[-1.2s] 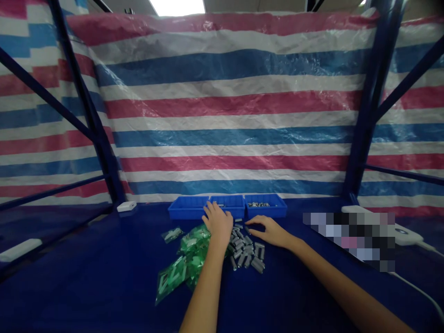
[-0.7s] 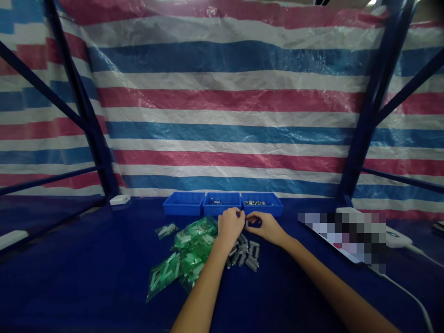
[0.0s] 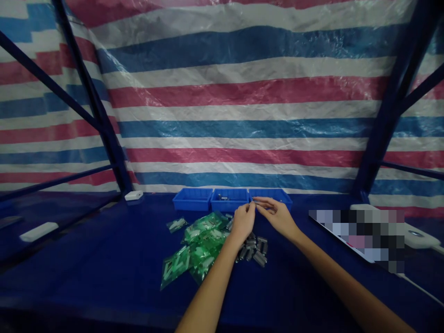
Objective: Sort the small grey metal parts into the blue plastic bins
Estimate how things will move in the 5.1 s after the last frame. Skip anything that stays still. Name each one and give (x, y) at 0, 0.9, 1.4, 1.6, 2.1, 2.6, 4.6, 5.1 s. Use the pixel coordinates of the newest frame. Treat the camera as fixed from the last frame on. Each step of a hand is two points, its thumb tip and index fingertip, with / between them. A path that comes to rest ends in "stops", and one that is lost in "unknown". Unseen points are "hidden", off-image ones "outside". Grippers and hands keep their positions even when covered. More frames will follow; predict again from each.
left hand: (252, 201)/(258, 215) (256, 226)/(261, 223) (259, 228)/(260, 223) (259, 228)/(262, 225) (254, 214)/(257, 212) (252, 211)/(254, 202) unknown
right hand: (257, 207)/(253, 199) (260, 208)/(260, 210) (250, 199)/(250, 202) (242, 193)/(240, 192) (252, 207)/(247, 209) (252, 207)/(247, 208) (256, 203)/(248, 201) (253, 203)/(245, 203)

